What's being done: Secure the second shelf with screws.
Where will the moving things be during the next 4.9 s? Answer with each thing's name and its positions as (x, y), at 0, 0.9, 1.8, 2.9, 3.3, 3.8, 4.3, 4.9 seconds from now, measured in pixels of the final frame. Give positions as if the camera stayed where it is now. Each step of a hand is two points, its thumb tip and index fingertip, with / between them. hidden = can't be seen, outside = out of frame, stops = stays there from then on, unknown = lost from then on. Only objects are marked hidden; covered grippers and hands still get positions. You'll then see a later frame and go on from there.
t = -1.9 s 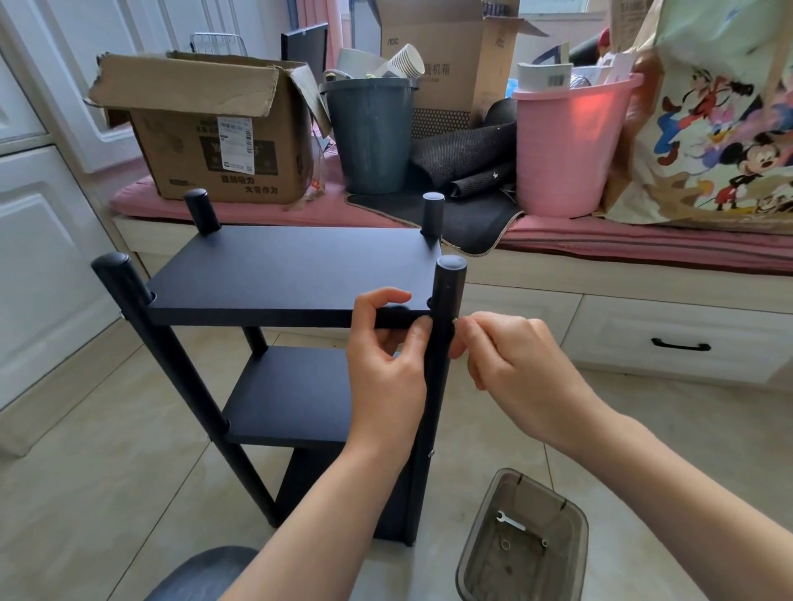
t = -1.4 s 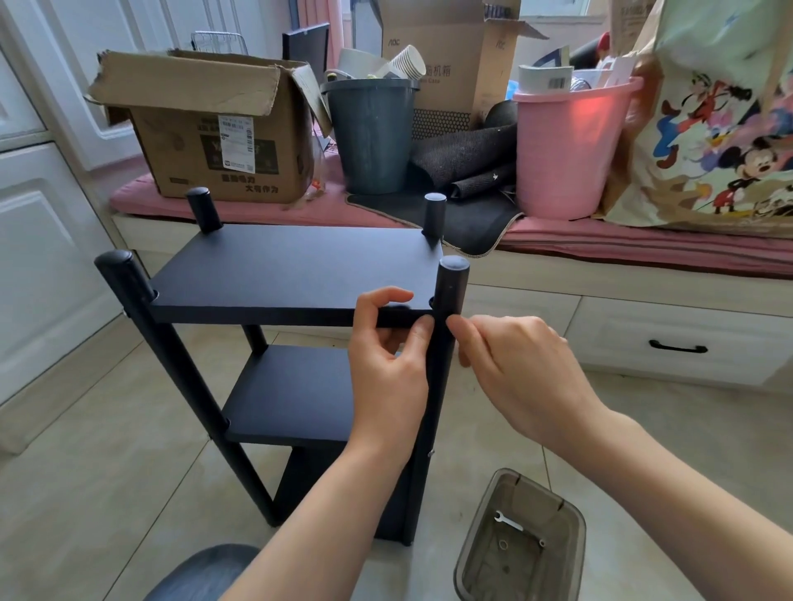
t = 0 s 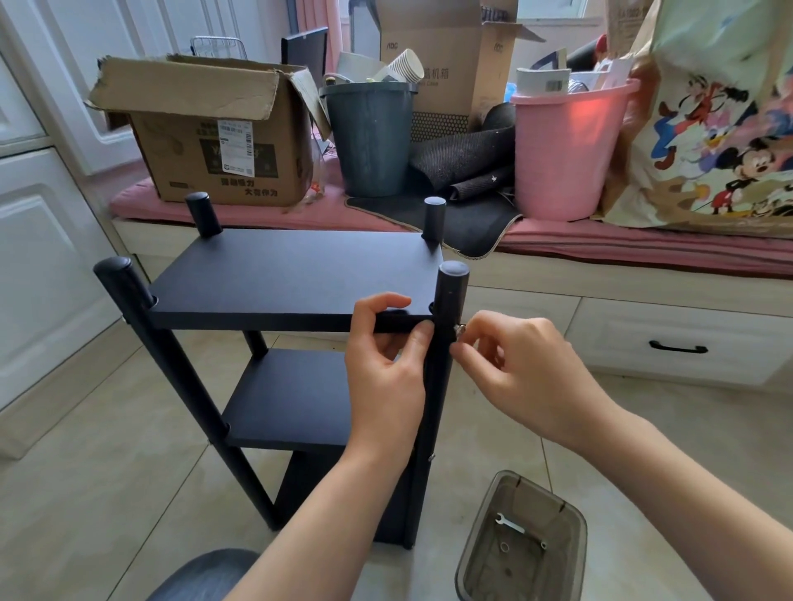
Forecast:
left hand: (426, 321)/(414, 300) (427, 323)/(414, 306) (426, 323)/(413, 308) (424, 323)/(411, 307) (424, 323)/(411, 307) (424, 323)/(411, 306) (454, 340)/(413, 307) (457, 334)/(413, 306)
right hand: (450, 335)/(469, 361) (456, 321)/(466, 363) (450, 315)/(454, 370) (458, 323)/(479, 346) (458, 330)/(477, 352) (462, 326)/(476, 351) (450, 323)/(458, 350) (450, 295)/(432, 267)

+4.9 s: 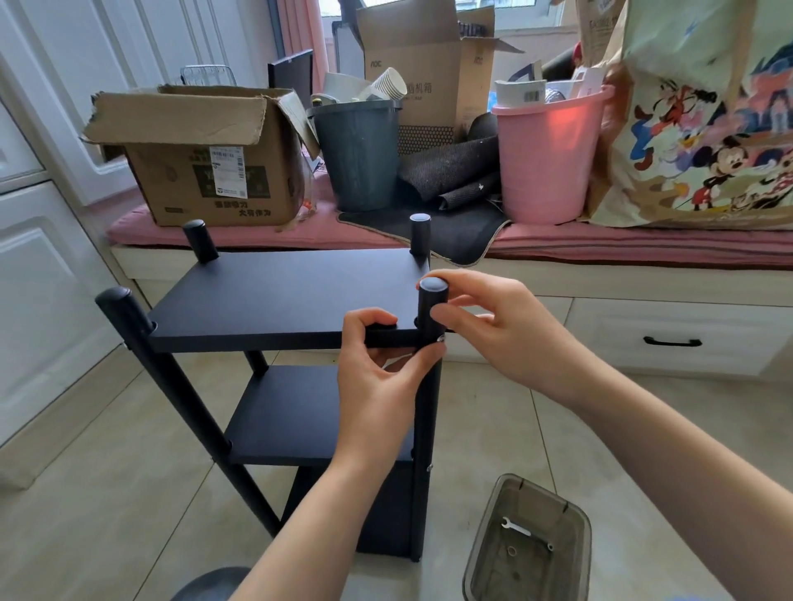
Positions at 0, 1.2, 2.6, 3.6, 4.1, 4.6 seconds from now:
black three-tier shelf rack: (300, 378) (340, 374) (398, 359) (388, 363) (335, 394) (247, 416)
translucent gray plastic bin: (528, 544) (528, 544) (528, 544) (494, 553) (452, 468) (452, 468)
silver screw: (441, 338) hidden (428, 344) (440, 356) (319, 376) (192, 401)
small metal nut: hidden hidden hidden hidden (436, 418) (281, 387)
left hand: (443, 344)/(400, 320) (350, 348)/(348, 318) (428, 345)/(421, 317) (440, 360)/(428, 328) (321, 384)/(319, 339) (213, 404)/(203, 356)
right hand: (434, 308)/(415, 282) (400, 342)/(396, 320) (540, 538)/(532, 540) (447, 495)/(447, 493) (441, 418)/(424, 418) (276, 384)/(270, 384)

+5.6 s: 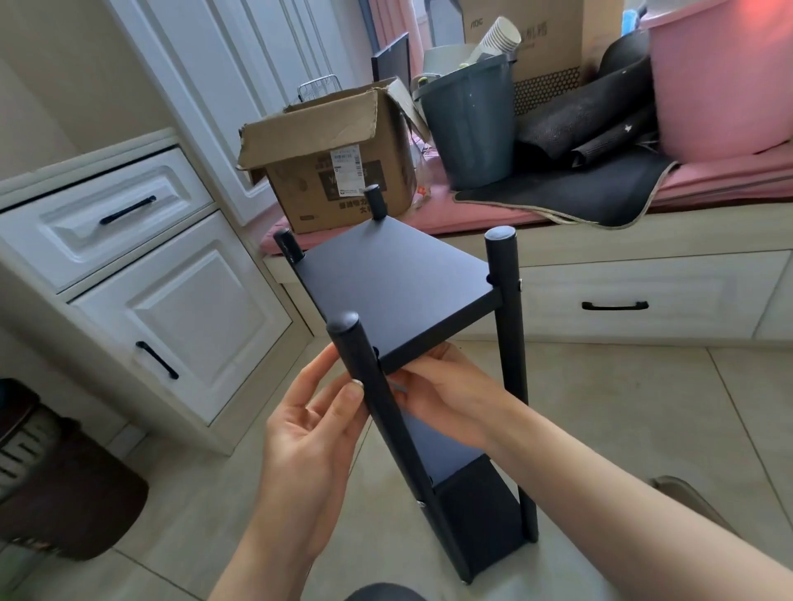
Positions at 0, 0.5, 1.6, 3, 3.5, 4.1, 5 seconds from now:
black three-tier shelf rack: (415, 384) (424, 371) stops
silver screw: (356, 383) (378, 361) (387, 361) (384, 365) (380, 372) (386, 363) (386, 362)
left hand: (362, 381)/(350, 338) (377, 368)/(367, 324) (388, 367)/(386, 325) (388, 372)/(362, 318) (399, 369)/(400, 344) (387, 366)/(411, 349) (388, 365)/(408, 349)
right hand: (380, 358)/(363, 351) (389, 342)/(372, 343) (400, 334)/(386, 330) (401, 339)/(390, 332) (398, 345)/(388, 337) (400, 337)/(394, 340) (396, 335)/(413, 354)

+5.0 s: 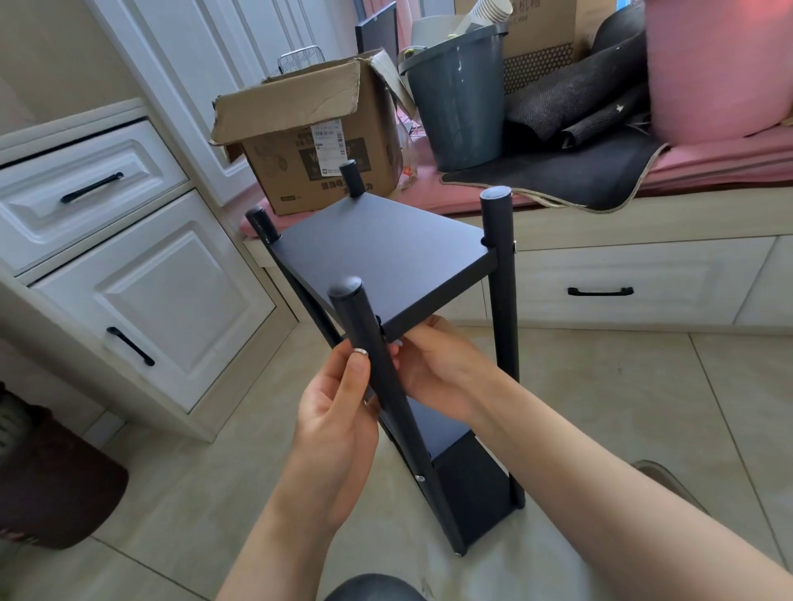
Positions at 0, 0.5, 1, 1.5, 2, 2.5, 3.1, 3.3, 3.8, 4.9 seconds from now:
black three-tier shelf rack: (399, 357) (398, 362) (397, 366) (398, 368) (400, 369) (405, 371) (406, 373) (405, 368) (403, 369) (460, 360)
silver screw: (359, 352) (353, 369) hidden hidden hidden hidden hidden hidden hidden (549, 279)
left hand: (361, 355)/(384, 337) (357, 361)/(374, 333) (369, 370)/(383, 340) (362, 361)/(364, 339) (362, 355)/(343, 317) (373, 355)/(366, 323) (372, 349)/(382, 328) (365, 350)/(374, 328) (380, 348)/(370, 328) (503, 317)/(502, 306)
right hand: (371, 322)/(388, 344) (389, 346)/(369, 338) (397, 315)/(372, 321) (403, 314)/(376, 329) (397, 296)/(394, 319) (403, 291)/(399, 308) (385, 334)/(371, 331) (367, 321)/(361, 327) (382, 328)/(367, 328) (636, 415)/(617, 419)

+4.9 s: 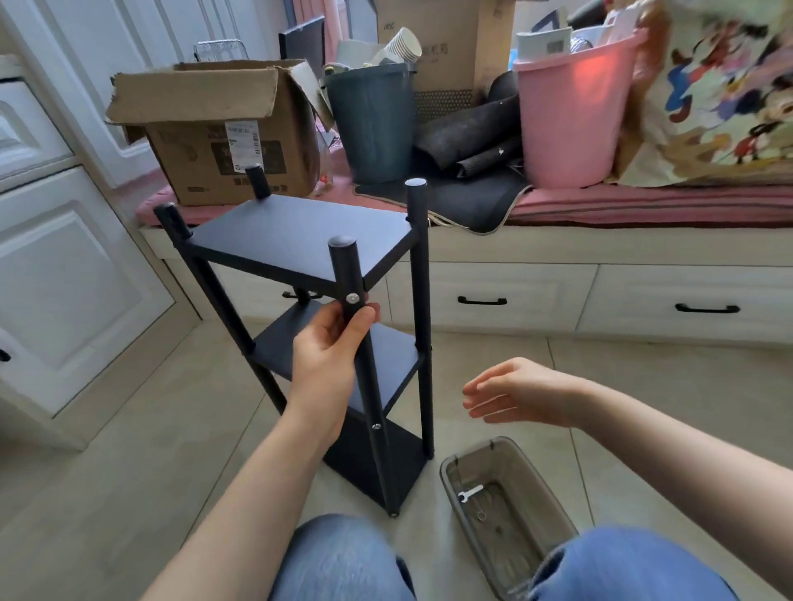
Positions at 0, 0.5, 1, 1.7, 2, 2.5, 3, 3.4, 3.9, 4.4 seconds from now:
black three-tier shelf rack: (335, 341) (364, 320) (376, 315) (374, 316) (371, 323) (343, 362) (321, 370) (319, 368) stops
small silver wrench: (472, 492) (472, 492) (472, 492) (471, 448) (471, 425) (379, 346) (351, 350) (345, 341) stops
left hand: (370, 307)/(371, 299) (409, 289)/(410, 281) (421, 284)/(413, 281) (416, 288)/(408, 284) (416, 298)/(400, 294) (338, 363)/(331, 353) (313, 338)/(281, 286) (312, 343)/(296, 300) (312, 341)/(298, 307) (322, 348)/(303, 307)
right hand: (478, 391)/(467, 396) (495, 482)/(493, 493) (488, 497)/(478, 486) (489, 485)/(479, 478) (484, 438)/(488, 429) (395, 354)/(389, 367) (358, 351)/(350, 353) (354, 339)/(347, 337) (334, 355)/(327, 353) (365, 333)/(354, 332)

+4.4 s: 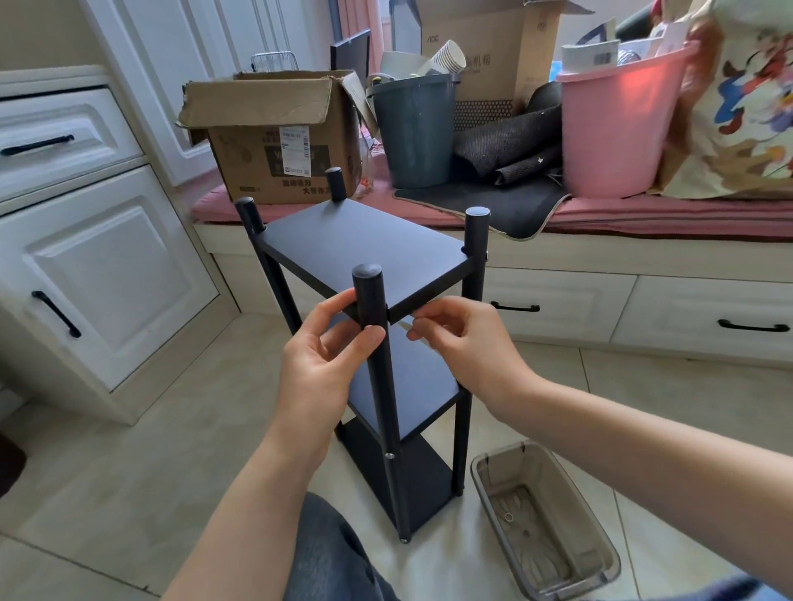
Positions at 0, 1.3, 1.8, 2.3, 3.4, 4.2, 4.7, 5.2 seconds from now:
black three-tier shelf rack: (374, 347) (374, 347) (372, 346) (372, 349) (381, 345) (380, 335) (383, 333) (394, 327)
small silver wrench: (405, 325) (403, 322) (397, 323) (385, 330) (438, 229) (384, 267) (462, 262) (433, 304)
left hand: (382, 327)/(367, 290) (377, 325)/(363, 291) (377, 327)/(363, 291) (377, 328)/(362, 292) (366, 340)/(350, 296) (298, 304)/(283, 273) (320, 295)/(306, 270) (427, 295)/(394, 263)
right hand: (417, 319)/(408, 317) (412, 319)/(402, 318) (400, 324)/(396, 315) (387, 333)/(381, 331) (444, 239)/(443, 236) (398, 281)/(392, 271) (468, 272)/(463, 270) (444, 308)/(439, 308)

